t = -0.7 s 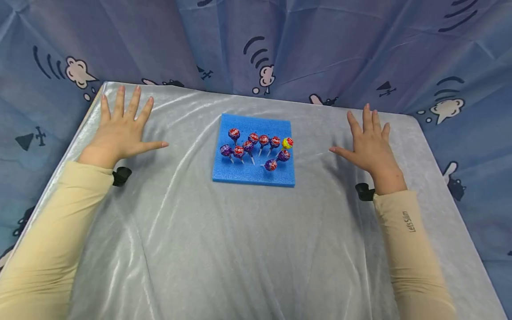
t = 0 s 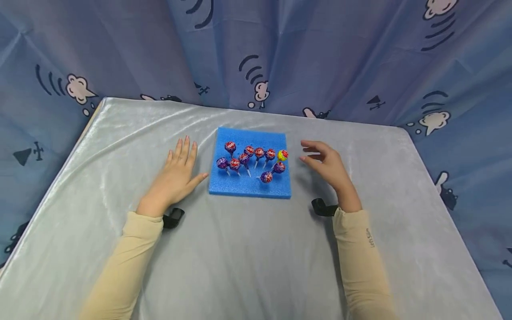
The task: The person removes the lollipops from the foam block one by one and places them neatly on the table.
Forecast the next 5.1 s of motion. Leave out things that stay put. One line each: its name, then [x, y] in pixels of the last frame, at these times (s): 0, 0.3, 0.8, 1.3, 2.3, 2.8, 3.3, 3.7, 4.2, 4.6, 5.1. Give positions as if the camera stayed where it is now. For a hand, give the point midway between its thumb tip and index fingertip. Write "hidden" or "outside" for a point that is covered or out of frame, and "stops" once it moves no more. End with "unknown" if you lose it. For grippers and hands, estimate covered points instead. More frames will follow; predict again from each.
yellow lollipop: [282, 156] [283, 156] [283, 155] [299, 146] [291, 146] stops
left hand: [210, 156] [222, 165] [230, 170] stops
right hand: [310, 149] [294, 157] [291, 156] [306, 147] [305, 155] [308, 138] [301, 149] [303, 150] [307, 155] [299, 161] [289, 168]

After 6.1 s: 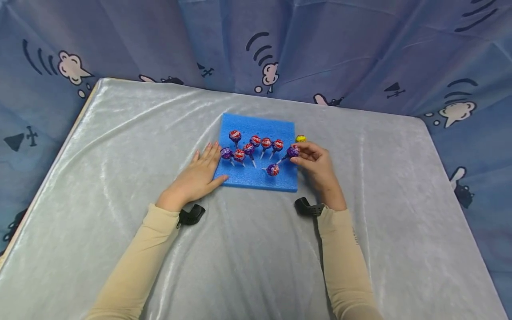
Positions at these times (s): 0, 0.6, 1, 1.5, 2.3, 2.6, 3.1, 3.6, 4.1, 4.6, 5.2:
purple lollipop: [293, 152] [331, 140] [330, 137] [315, 141] [311, 141] stops
purple lollipop: [278, 146] [278, 146] [278, 146] [278, 146] [278, 146] [278, 146] [278, 146] [278, 146] [278, 146] [280, 143] [300, 132]
right hand: [301, 153] [339, 139] [338, 136] [324, 138] [323, 141] [327, 139] [322, 129] [302, 138] [289, 144] [289, 143] [308, 132]

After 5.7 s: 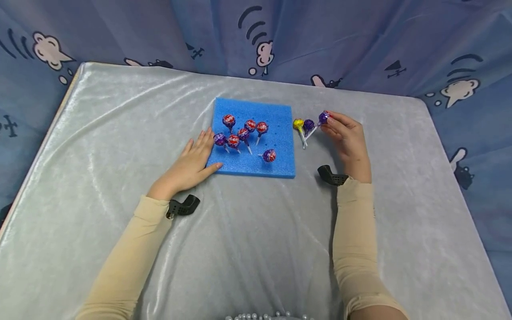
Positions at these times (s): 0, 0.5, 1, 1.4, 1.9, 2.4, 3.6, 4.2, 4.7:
purple lollipop: [323, 118] [322, 125] [318, 127] stops
purple lollipop: [270, 156] [270, 156] [270, 156] [270, 156] [270, 156] [270, 156] [268, 158] [268, 154] [278, 142]
right hand: [334, 116] [331, 123] [329, 123] [330, 124] [334, 123] [327, 118] [278, 158] [279, 154] [288, 143]

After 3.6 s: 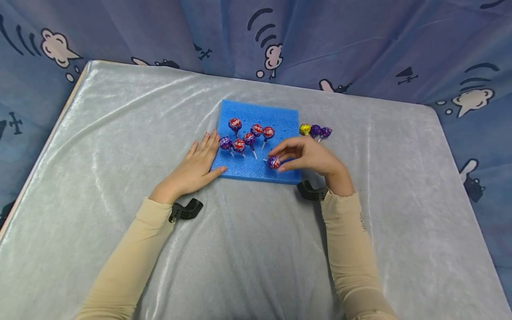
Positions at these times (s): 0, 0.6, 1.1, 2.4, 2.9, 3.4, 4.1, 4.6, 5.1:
purple lollipop: [274, 163] [274, 158] [285, 147] [321, 131] [332, 130] [338, 135] [333, 138] stops
right hand: [284, 163] [285, 160] [295, 148] [332, 130] [343, 129] [349, 133] [344, 134] [348, 135] [355, 121]

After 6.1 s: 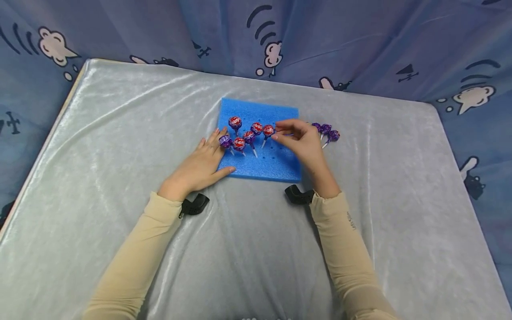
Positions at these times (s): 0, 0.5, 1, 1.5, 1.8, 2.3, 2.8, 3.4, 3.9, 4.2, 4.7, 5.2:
purple lollipop: [269, 131] [269, 132] [273, 130] [280, 126] [292, 123] [311, 119] [331, 120] [347, 129] [345, 140] stops
right hand: [283, 131] [277, 132] [281, 131] [288, 127] [299, 125] [317, 120] [337, 121] [356, 130] [356, 138] [354, 138] [353, 139] [359, 136]

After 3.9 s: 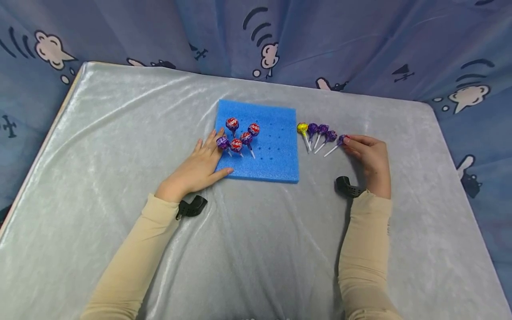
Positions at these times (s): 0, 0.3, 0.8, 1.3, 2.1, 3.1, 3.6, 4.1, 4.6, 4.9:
purple lollipop: [254, 130] [254, 130] [254, 130] [254, 130] [254, 130] [254, 130] [257, 129] [266, 125] [298, 133] [309, 139]
right hand: [353, 138] [351, 138] [350, 139] [355, 136] [302, 126] [263, 129] [266, 128] [276, 124] [307, 130] [319, 134]

